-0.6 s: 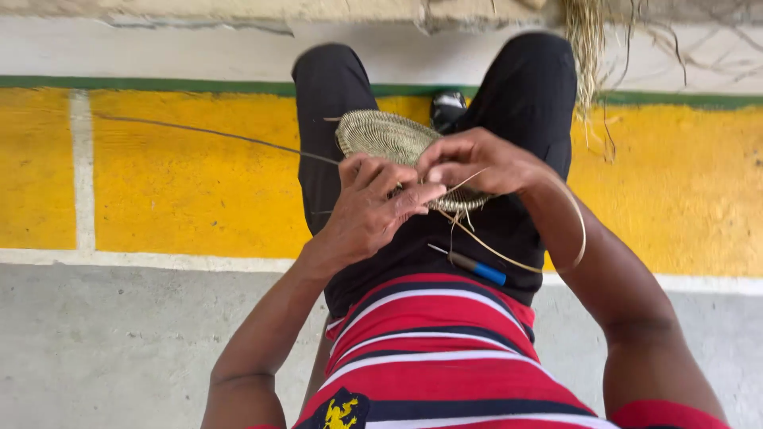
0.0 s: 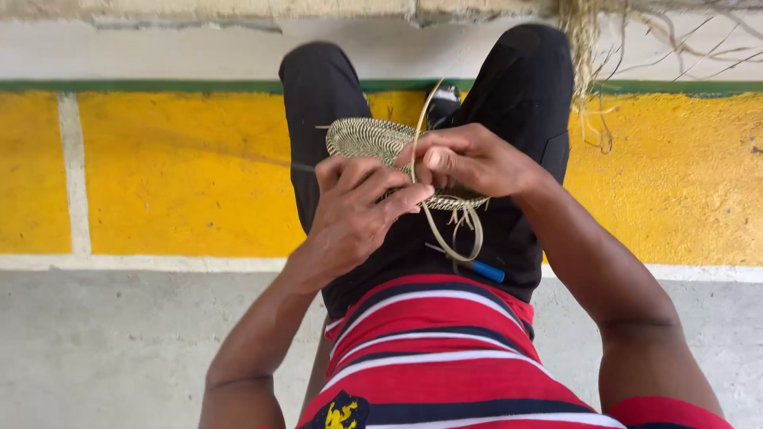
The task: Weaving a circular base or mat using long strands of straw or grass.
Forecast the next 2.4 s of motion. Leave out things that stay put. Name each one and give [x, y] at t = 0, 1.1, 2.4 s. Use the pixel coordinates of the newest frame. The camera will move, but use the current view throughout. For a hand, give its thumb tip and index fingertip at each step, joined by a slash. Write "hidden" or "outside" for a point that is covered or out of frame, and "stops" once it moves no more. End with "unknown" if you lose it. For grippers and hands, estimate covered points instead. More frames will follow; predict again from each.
round woven straw base: [399, 161] [415, 160] [404, 166]
long pale straw strand: [427, 209] [481, 84] [435, 78]
left hand: [410, 209]/[431, 190] [421, 195]/[418, 170] [423, 205]/[411, 174]
right hand: [429, 153]/[409, 160] [729, 71]/[750, 58] [469, 182]/[484, 170]

